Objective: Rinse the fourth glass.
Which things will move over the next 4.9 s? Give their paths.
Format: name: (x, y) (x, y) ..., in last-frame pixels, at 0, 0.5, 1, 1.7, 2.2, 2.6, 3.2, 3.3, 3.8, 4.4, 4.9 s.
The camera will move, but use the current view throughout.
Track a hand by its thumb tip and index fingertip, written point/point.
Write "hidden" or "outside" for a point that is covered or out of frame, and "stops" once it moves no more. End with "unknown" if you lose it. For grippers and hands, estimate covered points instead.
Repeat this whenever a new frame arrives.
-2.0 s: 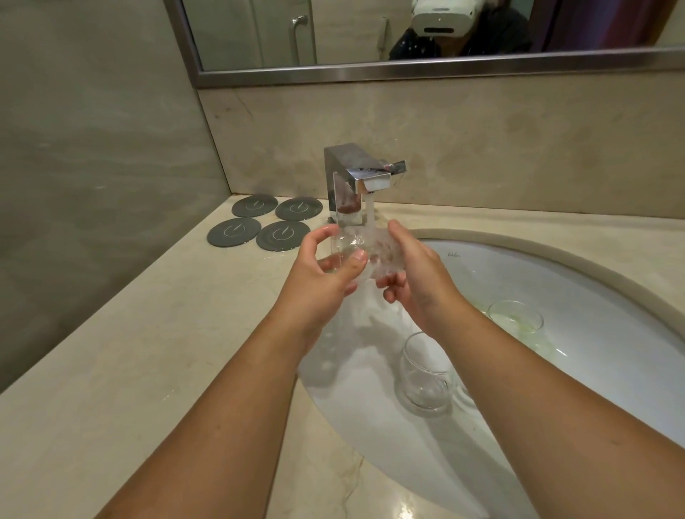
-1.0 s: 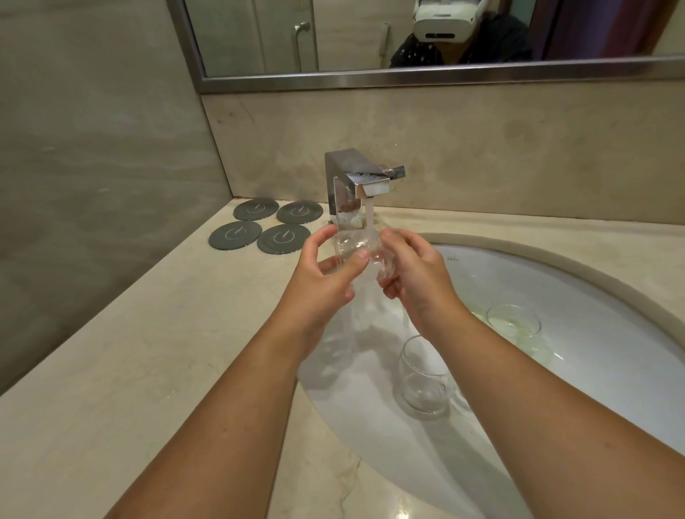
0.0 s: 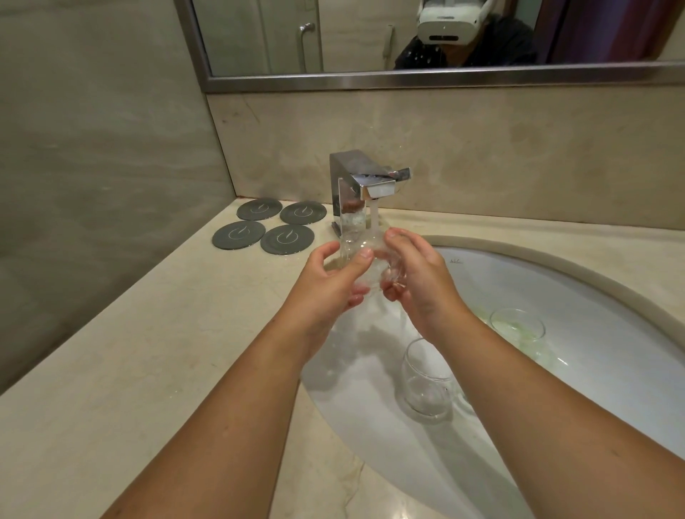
clear drinking glass: (370, 257) (372, 253) (371, 257) (378, 250) (385, 250) (384, 252) (385, 248) (383, 246) (384, 246) (381, 252) (395, 260)
left hand: (370, 250)/(345, 242) (383, 265)/(350, 231) (386, 260)/(353, 229) (388, 257)/(338, 238) (376, 230)/(385, 241) (389, 244)/(371, 229) (392, 249)/(368, 216) (393, 251)/(367, 213) (387, 234)/(362, 225) (392, 249)/(362, 208) (413, 252)/(373, 218)
right hand: (385, 233)/(383, 233) (388, 229)/(379, 243) (389, 226)/(369, 243) (397, 224)/(401, 228) (403, 223)/(402, 227) (405, 226)/(395, 238) (409, 220)/(389, 237) (409, 221)/(387, 241) (399, 226)/(401, 225) (400, 227)/(369, 251) (419, 224)/(400, 255)

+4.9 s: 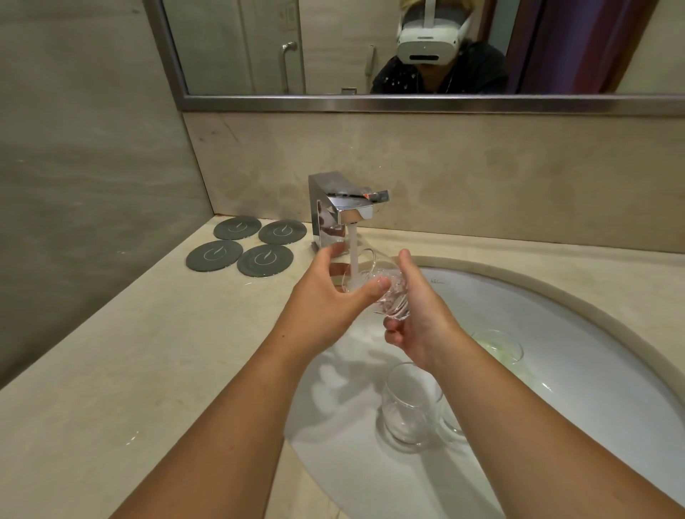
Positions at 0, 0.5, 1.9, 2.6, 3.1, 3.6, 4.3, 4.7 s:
left hand: (391, 277)/(352, 240) (394, 268)/(351, 244) (395, 282)/(343, 236) (391, 288)/(355, 241) (383, 280)/(339, 243) (397, 285)/(349, 238) (397, 293)/(350, 237) (388, 282)/(342, 238)
right hand: (398, 247)/(380, 277) (392, 248)/(387, 261) (396, 260)/(384, 271) (391, 257)/(375, 274) (383, 260)/(366, 271) (387, 257)/(377, 273) (385, 257)/(366, 274) (387, 260)/(371, 274)

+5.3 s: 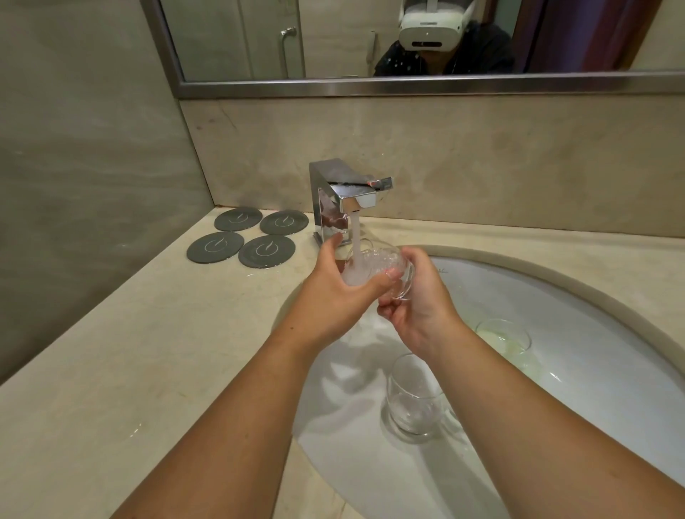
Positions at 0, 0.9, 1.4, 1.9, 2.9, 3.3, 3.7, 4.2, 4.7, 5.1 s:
left hand: (394, 272)/(343, 231) (386, 273)/(355, 243) (386, 290)/(355, 228) (401, 260)/(344, 222) (386, 276)/(357, 238) (398, 270)/(355, 233) (382, 269)/(357, 241) (387, 282)/(358, 230) (392, 271)/(362, 242) (383, 294)/(358, 250)
right hand: (394, 253)/(384, 267) (392, 238)/(402, 234) (398, 237)/(372, 259) (397, 245)/(385, 250) (394, 243)/(385, 248) (397, 244)/(385, 254) (389, 250)/(382, 250) (392, 247)/(376, 258) (405, 239)/(386, 248) (396, 231)/(399, 243)

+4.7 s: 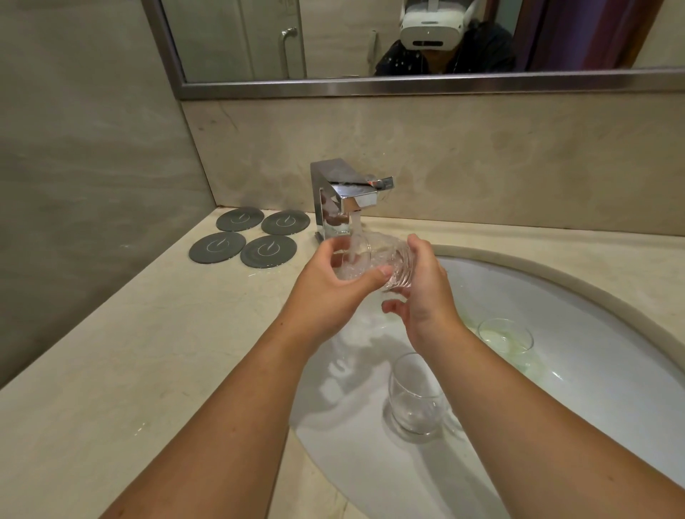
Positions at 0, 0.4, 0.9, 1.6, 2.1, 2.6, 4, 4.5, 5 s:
clear drinking glass: (377, 262) (373, 266) (370, 266) (374, 265) (373, 265) (376, 269) (376, 274) (397, 271) (374, 296)
left hand: (393, 270)/(363, 242) (385, 293)/(360, 250) (385, 276)/(357, 250) (393, 271)/(364, 245) (391, 283)/(355, 237) (388, 282)/(367, 245) (372, 269)/(370, 276) (394, 269)/(385, 280) (381, 290)/(366, 288)
right hand: (406, 239)/(388, 248) (397, 230)/(400, 242) (399, 236)/(390, 248) (398, 242)/(402, 236) (396, 246)/(385, 254) (403, 245)/(379, 267) (367, 241)/(394, 230) (393, 222)/(421, 217) (398, 235)/(405, 257)

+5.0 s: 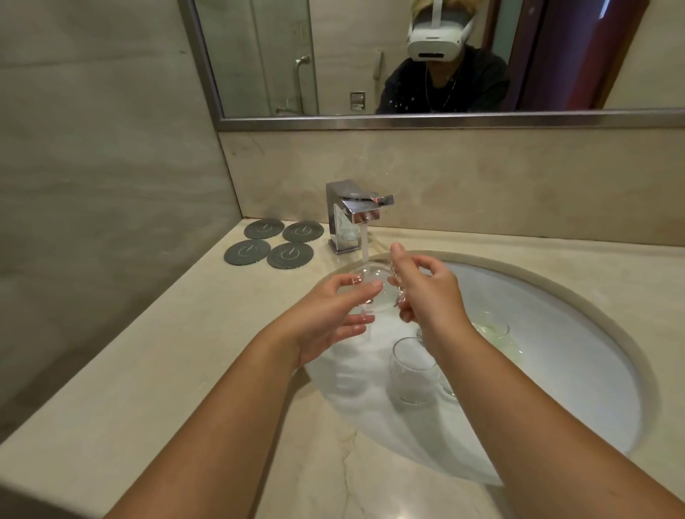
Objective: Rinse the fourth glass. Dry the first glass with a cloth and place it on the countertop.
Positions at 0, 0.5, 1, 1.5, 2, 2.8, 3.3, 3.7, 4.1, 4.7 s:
clear drinking glass: (377, 287) (365, 316) (358, 309) (366, 329) (386, 335) (391, 336) stops
dark blue cloth: hidden hidden hidden hidden outside outside outside outside (594, 342) (507, 330)
left hand: (382, 284)/(372, 284) (380, 318)/(356, 280) (372, 322)/(352, 276) (381, 339)/(365, 294) (387, 348)/(386, 302) (444, 324)/(453, 274) outside outside/(676, 360) (498, 334)/(489, 293) (430, 390)/(431, 323)
right hand: (396, 242)/(402, 259) (416, 239)/(419, 224) (401, 219)/(398, 195) (428, 269)/(435, 233) (476, 312)/(473, 276) (502, 308)/(501, 268) outside outside (591, 308)/(561, 293) (508, 314)/(478, 312)

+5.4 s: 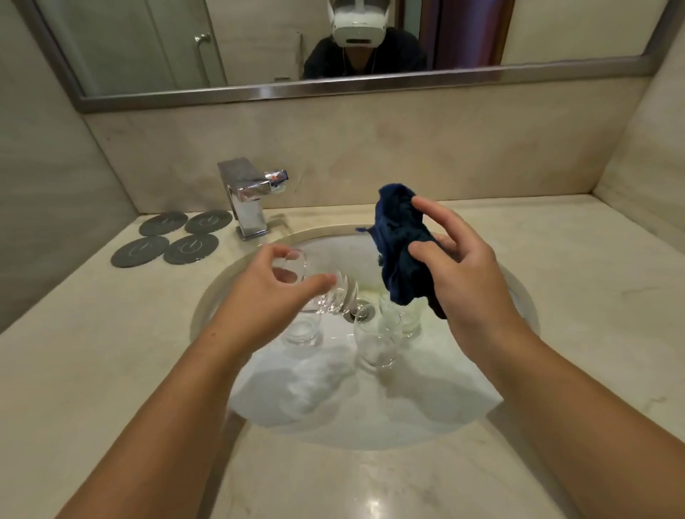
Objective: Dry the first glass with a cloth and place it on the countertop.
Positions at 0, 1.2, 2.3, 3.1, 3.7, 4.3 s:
clear drinking glass: (319, 287) (376, 282) (356, 273) (355, 263) (352, 243) (357, 247)
dark blue cloth: (405, 248) (402, 251) (405, 242) (407, 247) (397, 268) (398, 252)
left hand: (342, 273)/(304, 250) (364, 256)/(375, 279) (365, 261)/(362, 250) (371, 257)/(357, 246) (359, 235)/(336, 216) (354, 237)/(342, 206)
right hand: (415, 247)/(410, 197) (407, 236)/(391, 234) (412, 230)/(393, 214) (417, 230)/(397, 219) (401, 243)/(380, 232) (399, 241)/(401, 192)

